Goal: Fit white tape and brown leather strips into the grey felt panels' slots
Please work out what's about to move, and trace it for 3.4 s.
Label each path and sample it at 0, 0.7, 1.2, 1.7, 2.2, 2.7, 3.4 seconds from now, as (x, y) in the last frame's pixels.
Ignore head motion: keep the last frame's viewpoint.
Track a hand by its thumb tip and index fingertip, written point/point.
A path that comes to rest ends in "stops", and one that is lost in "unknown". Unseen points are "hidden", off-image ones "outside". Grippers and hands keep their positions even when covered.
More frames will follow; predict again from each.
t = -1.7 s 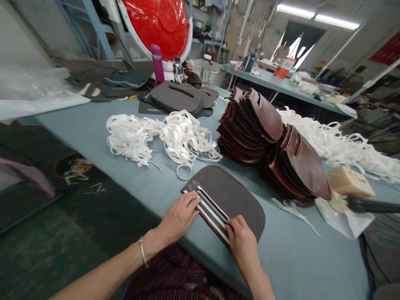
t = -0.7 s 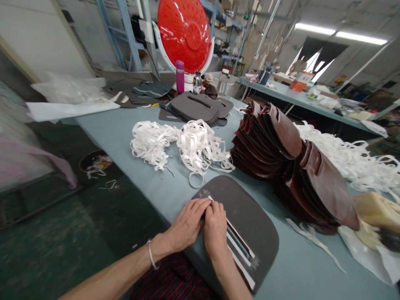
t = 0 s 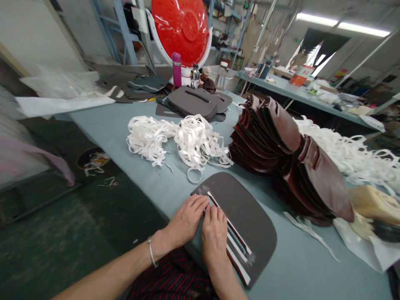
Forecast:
right hand: (210, 218)/(206, 208) (215, 224)/(210, 215) (243, 274)/(237, 254) (256, 277)/(248, 267) (246, 270)/(238, 252) (210, 219)/(210, 210) (232, 274)/(242, 258)

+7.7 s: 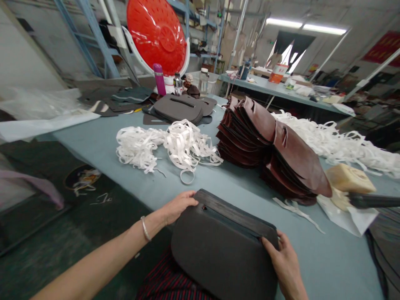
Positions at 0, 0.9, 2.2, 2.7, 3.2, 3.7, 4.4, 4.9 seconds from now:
white tape strip: (187, 177) (187, 177) (187, 177) (204, 191) (200, 197) (225, 204) (227, 217) (230, 220)
left hand: (199, 205)/(204, 200) (193, 212)/(210, 203) (194, 203)/(204, 203) (200, 200)/(208, 200) (187, 175)/(196, 171) (219, 202)/(223, 201) (207, 200)/(205, 204) (207, 199)/(203, 202)
right hand: (263, 234)/(269, 229) (260, 233)/(267, 229) (261, 233)/(265, 230) (215, 216)/(206, 198) (209, 208)/(206, 212) (224, 212)/(219, 215) (260, 232)/(258, 238) (266, 237)/(263, 241)

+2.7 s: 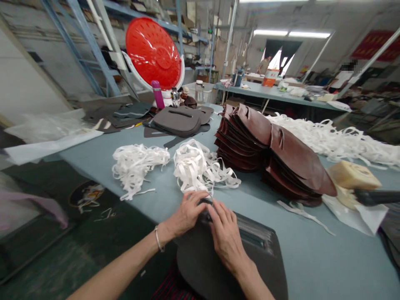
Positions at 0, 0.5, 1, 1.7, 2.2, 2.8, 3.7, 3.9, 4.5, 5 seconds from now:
grey slotted felt panel: (230, 258) (233, 260) (233, 260) (233, 260) (233, 260) (233, 260) (224, 251) (222, 250) (218, 251) (218, 258)
white tape strip: (206, 200) (203, 206) (229, 211) (233, 225) (237, 227) (233, 224) (231, 220) (231, 220) (237, 226) (233, 224)
left hand: (202, 209)/(210, 209) (189, 185)/(197, 180) (222, 210)/(225, 209) (210, 209)/(208, 213) (209, 208)/(206, 212) (210, 208)/(205, 212) (212, 221)/(221, 213) (209, 217)/(213, 206) stops
right hand: (218, 225)/(208, 208) (212, 218)/(209, 222) (227, 221)/(223, 224) (266, 239)/(265, 245) (273, 243)/(271, 248) (278, 244)/(274, 247) (240, 230)/(237, 227) (234, 218)/(240, 220) (214, 210)/(210, 205) (265, 245)/(257, 239)

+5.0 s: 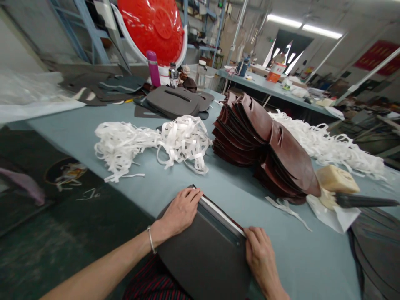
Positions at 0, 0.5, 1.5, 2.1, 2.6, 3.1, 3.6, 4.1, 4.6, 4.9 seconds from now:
grey slotted felt panel: (203, 247) (202, 245) (203, 246) (205, 233) (198, 226) (217, 244) stops
white tape strip: (221, 215) (217, 209) (217, 211) (222, 213) (230, 211) stops
white tape strip: hidden hidden hidden hidden (157, 189) (167, 186) (179, 198) (222, 228) (223, 227) (224, 225)
left hand: (197, 205)/(205, 193) (197, 206)/(208, 197) (200, 212)/(210, 202) (197, 197)/(197, 198) (151, 183)/(156, 184) (148, 175)/(154, 167) (201, 209)/(206, 210) (203, 210)/(200, 217) (200, 207)/(197, 209) (196, 204)/(196, 208)
right hand: (250, 237)/(242, 230) (222, 221)/(218, 210) (248, 244)/(241, 232) unknown

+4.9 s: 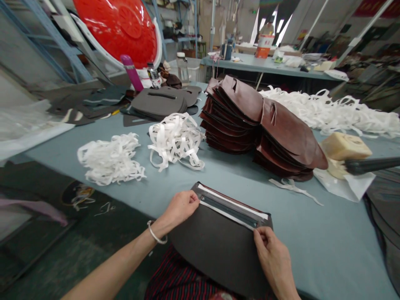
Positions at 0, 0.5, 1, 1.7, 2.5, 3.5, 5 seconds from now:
grey slotted felt panel: (220, 239) (220, 239) (220, 239) (225, 236) (224, 236) (216, 228) (213, 232)
white tape strip: (227, 216) (228, 214) (228, 215) (228, 214) (227, 214) (212, 198) (221, 210)
left hand: (196, 201)/(197, 204) (196, 201)/(197, 204) (200, 204)/(203, 202) (209, 222)/(223, 212) (211, 206)/(214, 196) (203, 200)/(204, 191) (202, 203)/(211, 197)
right hand: (256, 230)/(255, 236) (259, 230)/(257, 237) (262, 231)/(259, 237) (262, 232)/(261, 237) (248, 225)/(242, 224) (216, 199)/(213, 198) (238, 234)/(230, 222)

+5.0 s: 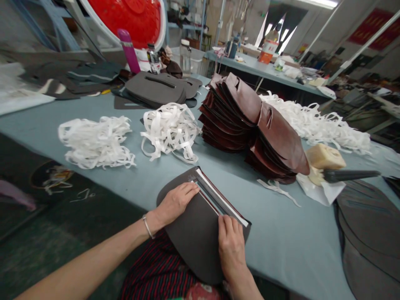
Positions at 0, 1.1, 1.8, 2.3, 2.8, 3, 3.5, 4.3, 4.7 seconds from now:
grey slotted felt panel: (201, 223) (202, 222) (201, 223) (203, 221) (200, 222) (200, 221) (200, 221) (214, 199) (214, 201)
white tape strip: (221, 197) (221, 197) (221, 197) (221, 197) (221, 197) (221, 197) (221, 197) (211, 222) (192, 221)
left hand: (192, 196)/(201, 190) (206, 212)/(210, 201) (209, 224)/(217, 210) (204, 221)/(218, 213) (210, 229)/(220, 216) (213, 230)/(222, 218) (216, 235)/(224, 223) (188, 196)/(201, 190) (175, 181)/(185, 179)
right hand: (224, 227)/(218, 215) (232, 238)/(226, 226) (227, 235)/(222, 226) (244, 237)/(239, 232) (245, 230)/(241, 227) (239, 232)/(232, 225) (227, 233)/(220, 224) (214, 225)/(214, 216) (193, 197)/(189, 198)

